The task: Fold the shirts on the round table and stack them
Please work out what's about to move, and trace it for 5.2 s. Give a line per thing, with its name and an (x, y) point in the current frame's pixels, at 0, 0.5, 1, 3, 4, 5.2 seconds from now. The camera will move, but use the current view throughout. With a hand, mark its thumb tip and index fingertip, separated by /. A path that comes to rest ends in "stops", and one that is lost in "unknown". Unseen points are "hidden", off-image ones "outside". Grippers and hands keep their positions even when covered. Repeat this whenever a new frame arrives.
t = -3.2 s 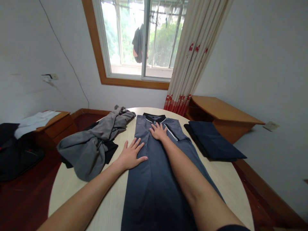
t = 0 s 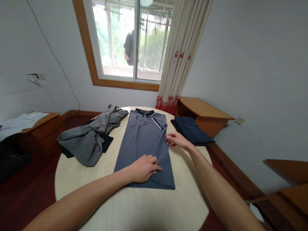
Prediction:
left hand: (154, 172)/(162, 169) (157, 172)/(156, 173) (156, 173)/(157, 173) (153, 181)/(159, 162) (153, 182)/(159, 163) (123, 142)/(128, 141)
right hand: (166, 137)/(165, 137) (163, 117)/(162, 121) (156, 113)/(156, 114) (156, 117)/(157, 115) (151, 122)/(155, 119) (148, 155)/(145, 144)

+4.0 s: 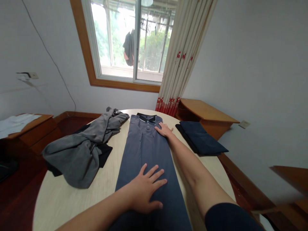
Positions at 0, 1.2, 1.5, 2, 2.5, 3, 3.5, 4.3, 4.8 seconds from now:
blue-gray polo shirt: (147, 157) (147, 161) (147, 162) (147, 161) (152, 182) (148, 151) (151, 175) (148, 166) (147, 164)
left hand: (164, 211)/(168, 181) (124, 154)/(130, 152) (121, 156)/(128, 153) (125, 166)/(131, 166) (131, 188)/(129, 187) (133, 155)/(124, 159) (125, 197)/(114, 195) (129, 139)/(126, 131) (128, 140)/(126, 131)
right hand: (155, 127)/(158, 123) (154, 170)/(149, 155) (155, 173)/(147, 160) (170, 174)/(159, 165) (181, 184)/(176, 181) (167, 152)/(169, 149) (183, 184)/(177, 178) (168, 144)/(165, 137) (167, 146)/(164, 135)

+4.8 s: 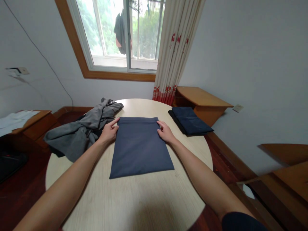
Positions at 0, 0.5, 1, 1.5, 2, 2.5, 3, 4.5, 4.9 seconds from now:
blue-gray polo shirt: (140, 146) (140, 147) (141, 148) (141, 146) (140, 144) (141, 145) (141, 145) (141, 132) (142, 141)
left hand: (121, 126)/(119, 118) (118, 129)/(119, 122) (138, 140)/(138, 132) (125, 131)/(123, 125) (149, 153)/(147, 141) (137, 142)/(136, 135) (115, 143)/(124, 136) (123, 139)/(117, 135) (123, 149)/(113, 146)
right hand: (158, 129)/(155, 120) (158, 129)/(155, 121) (141, 138)/(140, 129) (151, 129)/(154, 123) (142, 138)/(141, 131) (149, 133)/(149, 127) (165, 138)/(160, 127) (161, 131)/(164, 128) (160, 138)/(167, 137)

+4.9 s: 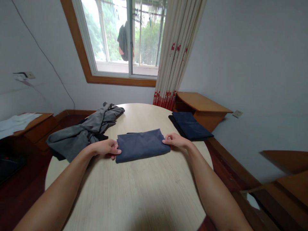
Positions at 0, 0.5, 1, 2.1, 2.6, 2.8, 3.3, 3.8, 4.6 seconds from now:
left hand: (124, 153)/(113, 150) (125, 136)/(122, 130) (124, 134)/(121, 132) (122, 154)/(115, 147) (120, 158)/(115, 151) (118, 158)/(115, 152) (117, 159)/(114, 152) (124, 138)/(115, 144) (121, 137)/(118, 132)
right hand: (161, 143)/(167, 142) (159, 131)/(159, 126) (158, 130)/(157, 127) (165, 145)/(163, 135) (167, 148)/(162, 136) (168, 150)/(161, 138) (169, 148)/(164, 139) (161, 135)/(164, 137) (159, 133)/(156, 128)

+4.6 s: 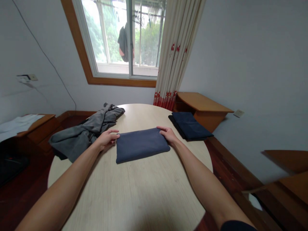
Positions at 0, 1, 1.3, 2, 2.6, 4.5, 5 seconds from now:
blue-gray polo shirt: (142, 145) (141, 143) (142, 140) (140, 140) (141, 149) (139, 158) (171, 135)
left hand: (121, 137)/(119, 132) (125, 132)/(126, 130) (141, 148)/(142, 139) (126, 137)/(122, 132) (143, 146)/(141, 141) (135, 139)/(138, 134) (138, 142)/(141, 140)
right hand: (159, 133)/(156, 128) (156, 130)/(156, 124) (138, 145)/(136, 136) (155, 132)/(157, 127) (142, 139)/(140, 135) (149, 134)/(146, 135) unknown

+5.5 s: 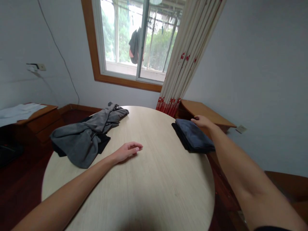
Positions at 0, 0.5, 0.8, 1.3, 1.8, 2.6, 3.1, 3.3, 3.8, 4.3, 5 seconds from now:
gray shirt: (87, 133) (87, 133) (88, 131) (92, 129) (116, 140) (133, 140) (142, 143) (141, 143) (137, 137) (141, 143) (140, 189)
left hand: (141, 149)/(142, 148) (116, 129)/(117, 127) (107, 130)/(99, 121) (101, 121)/(103, 120) (141, 152)/(143, 140) (131, 141)/(132, 138) (132, 149)/(134, 144) (131, 145)/(132, 146) (111, 126)/(112, 126) (116, 138)/(113, 140) (132, 149)/(130, 140)
right hand: (192, 119)/(193, 117) (151, 146)/(151, 144) (153, 145)/(152, 146) (153, 145)/(152, 145) (150, 144)/(149, 135) (163, 139)/(160, 134) (160, 141)/(163, 133) (165, 139)/(165, 137) (175, 134)/(175, 134) (172, 135)/(171, 136) (150, 150)/(149, 145)

